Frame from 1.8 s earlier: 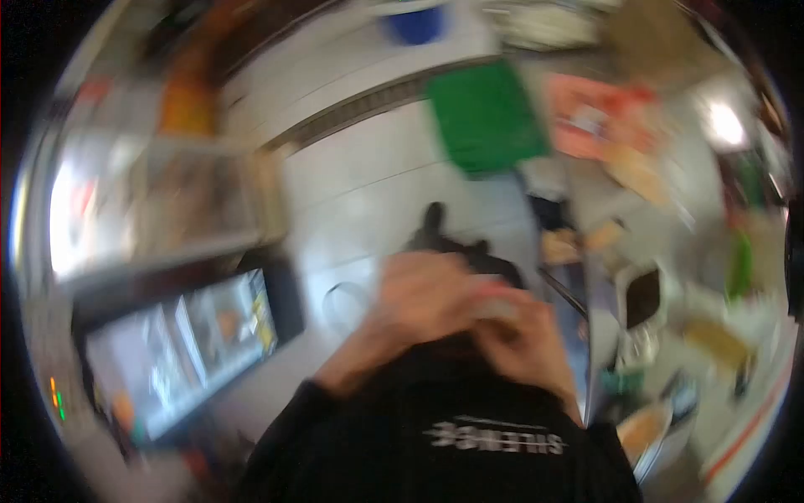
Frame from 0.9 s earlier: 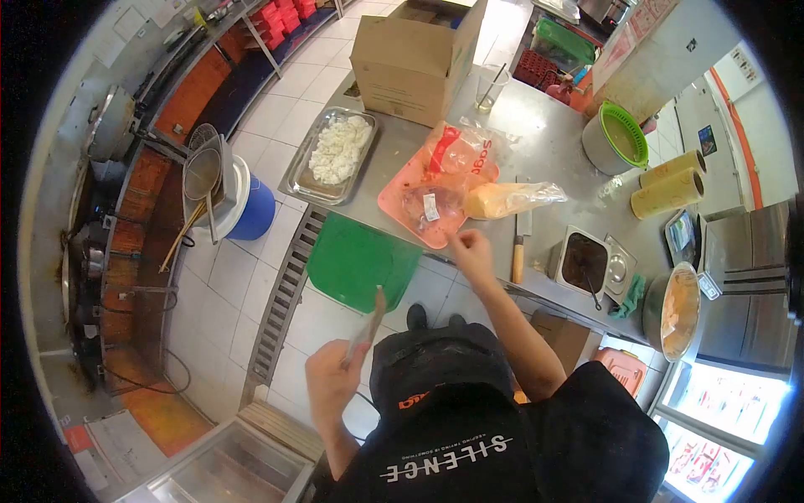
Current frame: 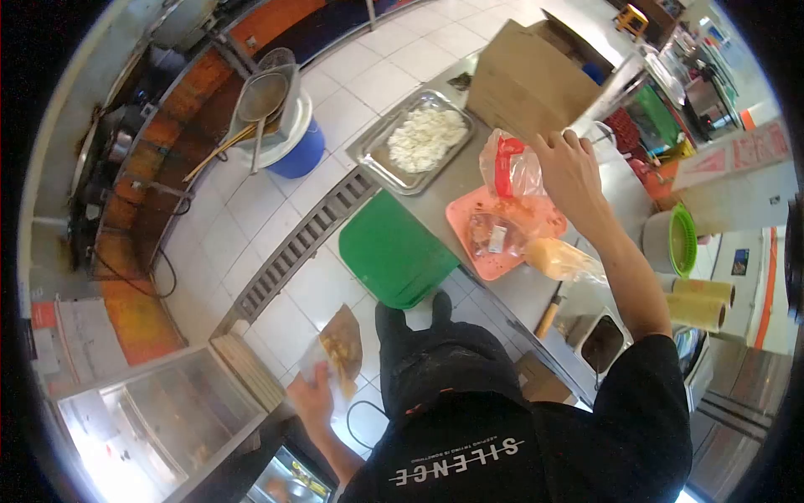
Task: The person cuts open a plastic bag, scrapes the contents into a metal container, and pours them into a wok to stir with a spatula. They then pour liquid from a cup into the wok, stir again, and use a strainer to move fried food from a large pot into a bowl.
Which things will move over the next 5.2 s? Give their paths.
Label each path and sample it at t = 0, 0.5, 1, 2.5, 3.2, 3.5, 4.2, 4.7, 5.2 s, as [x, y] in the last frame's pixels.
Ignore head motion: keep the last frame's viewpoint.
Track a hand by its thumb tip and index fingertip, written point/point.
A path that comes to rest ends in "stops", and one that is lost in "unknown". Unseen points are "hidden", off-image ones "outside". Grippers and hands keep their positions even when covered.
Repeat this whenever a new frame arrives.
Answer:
plastic bag of brown paste: [339, 348] [311, 366] [288, 366] [425, 323] [515, 237] stops
clear plastic bag with red print: [513, 167] [360, 245] [350, 243] hidden hidden hidden hidden hidden hidden
pink plastic tray: [505, 228] [505, 228] [505, 228] [583, 214] stops
labelled bag of red meat: [495, 236] [495, 236] [495, 236] [575, 219] stops
piping bag of orange sauce: [562, 260] [562, 260] [562, 260] [609, 270] [615, 267] stops
wooden-handled knife: [555, 302] [555, 302] [555, 302] [555, 302] [563, 305] [555, 303] [502, 323] [508, 313] [518, 251]
left hand: [321, 366]/[318, 366] [293, 375]/[301, 385] [267, 372]/[268, 384] [385, 318]/[375, 331] [485, 224]/[478, 233] [490, 242]/[471, 236] [489, 264]/[483, 274] [482, 269]/[467, 273] [479, 212]/[476, 201]
right hand: [546, 157]/[540, 147] [376, 255]/[373, 240] [358, 253]/[363, 244] [569, 246]/[561, 253] [540, 315]/[549, 319] [545, 336]/[547, 346] [500, 329]/[508, 336] [509, 341]/[514, 346] [524, 279]/[526, 278]

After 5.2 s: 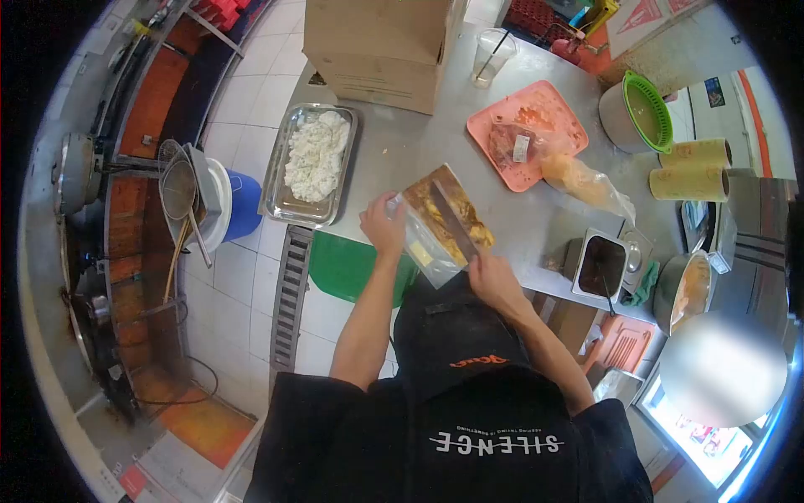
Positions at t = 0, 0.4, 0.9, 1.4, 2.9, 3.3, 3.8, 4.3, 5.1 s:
plastic bag of brown paste: [447, 216] [445, 211] [444, 210] [444, 214] [453, 215] [458, 222] [450, 217] [465, 218] [539, 313]
clear plastic strip with yellow label: hidden hidden hidden hidden [375, 193] [448, 143] [348, 292] [360, 404] [362, 293]
wooden-handled knife: [457, 230] [420, 222] [421, 219] [426, 225] [514, 238] [533, 235] stops
left hand: [402, 206]/[393, 196] [396, 200]/[390, 197] [395, 199]/[392, 199] [399, 198]/[393, 202] [345, 177]/[340, 184] [429, 132]/[424, 136] [321, 302]/[318, 299] [349, 419]/[347, 415] [362, 314]/[365, 314]
right hand: [475, 261]/[479, 255] [444, 249]/[437, 218] [443, 247]/[445, 240] [457, 266]/[460, 263] [519, 261]/[527, 250] [480, 264]/[476, 250] [486, 258]/[480, 250] [502, 245]/[501, 238] [598, 346]/[597, 340]

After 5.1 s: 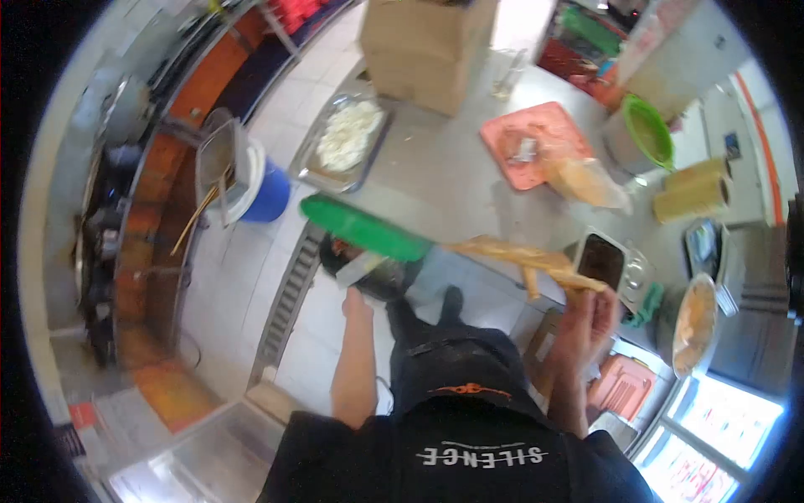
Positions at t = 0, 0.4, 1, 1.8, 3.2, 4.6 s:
plastic bag of brown paste: [525, 259] [529, 254] [552, 239] [490, 218] [478, 226] [490, 207]
left hand: [356, 286]/[359, 290] [500, 256]/[494, 225] [543, 207]/[545, 210] [487, 197]/[489, 198] [484, 210]/[479, 213] [480, 202]/[473, 206]
right hand: [589, 293]/[587, 286] [594, 293]/[596, 279] [557, 284]/[569, 264] [503, 256]/[508, 235] [490, 210]/[491, 213] [486, 237]/[487, 250]

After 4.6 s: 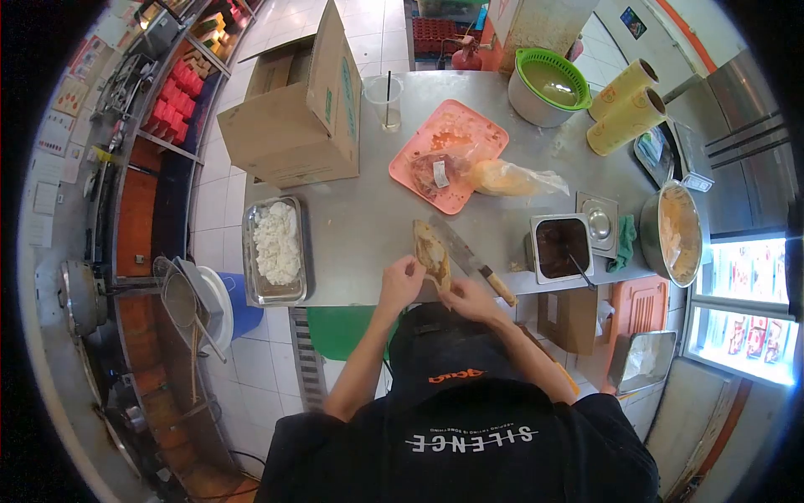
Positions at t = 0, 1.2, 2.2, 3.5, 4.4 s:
plastic bag of brown paste: [432, 255] [437, 266] [412, 273] [517, 235] [512, 239]
metal spoon: [580, 270] [580, 270] [580, 270] [573, 247] [573, 275]
left hand: [420, 264]/[416, 268] [420, 293]/[417, 301] [409, 308]/[409, 309] [504, 214]/[530, 196] [495, 210]/[508, 192]
right hand: [441, 293]/[449, 298] [464, 278]/[473, 281] [444, 287]/[442, 285] [574, 263]/[574, 260] [594, 286]/[591, 287]

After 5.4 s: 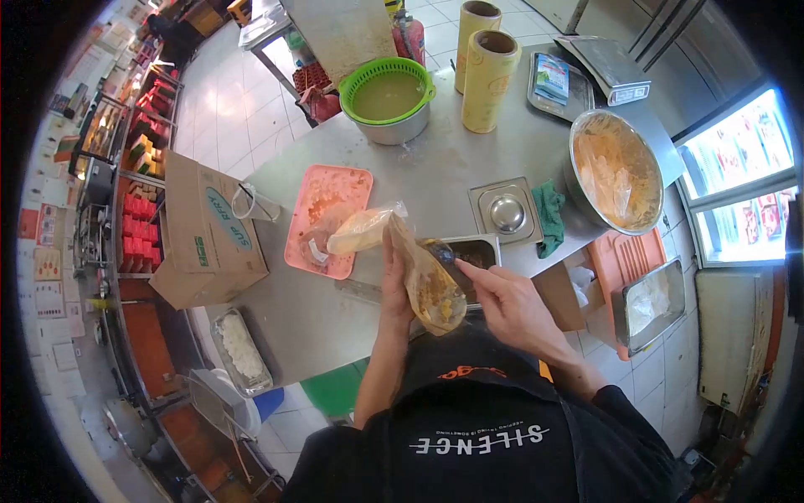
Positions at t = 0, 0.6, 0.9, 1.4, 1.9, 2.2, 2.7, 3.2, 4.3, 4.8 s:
plastic bag of brown paste: [427, 279] [422, 266] [423, 266] [414, 267] [388, 269] [390, 271] [406, 275] [414, 265] [424, 271] [422, 258]
metal spoon: [448, 257] [449, 275] [448, 266] [440, 248] [426, 270] [411, 269] [430, 277] [438, 248] [433, 268] [424, 257]
left hand: [391, 251]/[395, 226] [378, 249]/[404, 233] [382, 245]/[408, 230] [364, 242]/[383, 221] [377, 269]/[386, 241] [371, 261]/[383, 241] [379, 238]/[396, 232] [391, 258]/[412, 227] [424, 218]/[429, 214] [355, 247]/[381, 217]
right hand: [483, 291]/[465, 264] [490, 307]/[471, 286] [483, 299]/[467, 274] [470, 286]/[447, 255] [470, 289]/[432, 272] [466, 290]/[427, 268] [487, 284]/[448, 267] [487, 276]/[456, 248] [485, 282]/[456, 271] [487, 274]/[449, 254]

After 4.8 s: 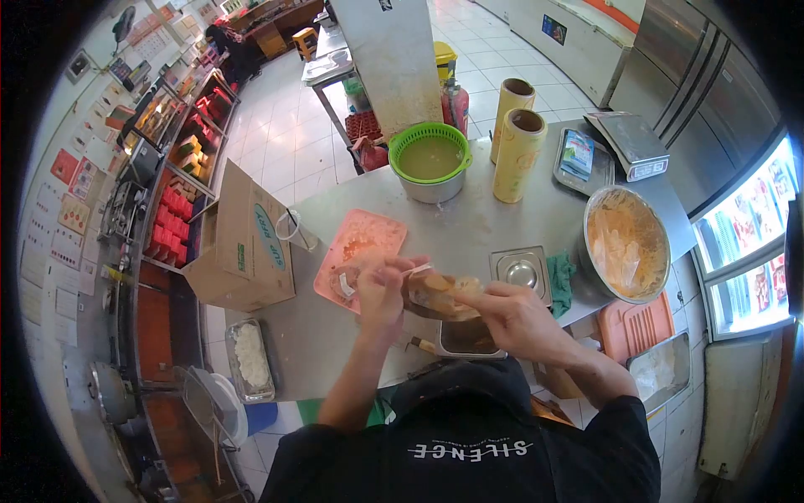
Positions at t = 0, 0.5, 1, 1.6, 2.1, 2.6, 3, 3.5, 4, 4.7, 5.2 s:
plastic bag of brown paste: [440, 294] [425, 295] [426, 306] [441, 307] [435, 300] [443, 299] [440, 290] [409, 287] [411, 293] stops
metal spoon: [442, 292] [441, 297] hidden hidden [454, 313] [455, 328] [458, 329] [492, 318] [492, 328] [487, 329] [485, 339]
square metal container: [471, 329] [471, 329] [471, 329] [471, 329] [471, 329] [471, 329] [471, 329] [471, 329] [471, 329] [471, 329] [456, 319]
left hand: [390, 275]/[413, 258] [395, 285]/[404, 270] [415, 280]/[425, 284] [413, 242]/[429, 252] [418, 283]/[426, 275] [432, 256]/[437, 252] [429, 247]/[434, 246] [388, 255]/[391, 251] [389, 264]/[391, 260] [398, 268]/[398, 265] [396, 273]/[396, 269]
right hand: [490, 312]/[461, 292] [475, 321]/[452, 298] [480, 322]/[455, 314] [484, 318]/[471, 317] [476, 325]/[464, 316] [487, 338]/[467, 329] [496, 332]/[469, 330] [518, 328]/[507, 321] [517, 343]/[511, 331] [504, 355]/[496, 346] [501, 349]/[496, 343]

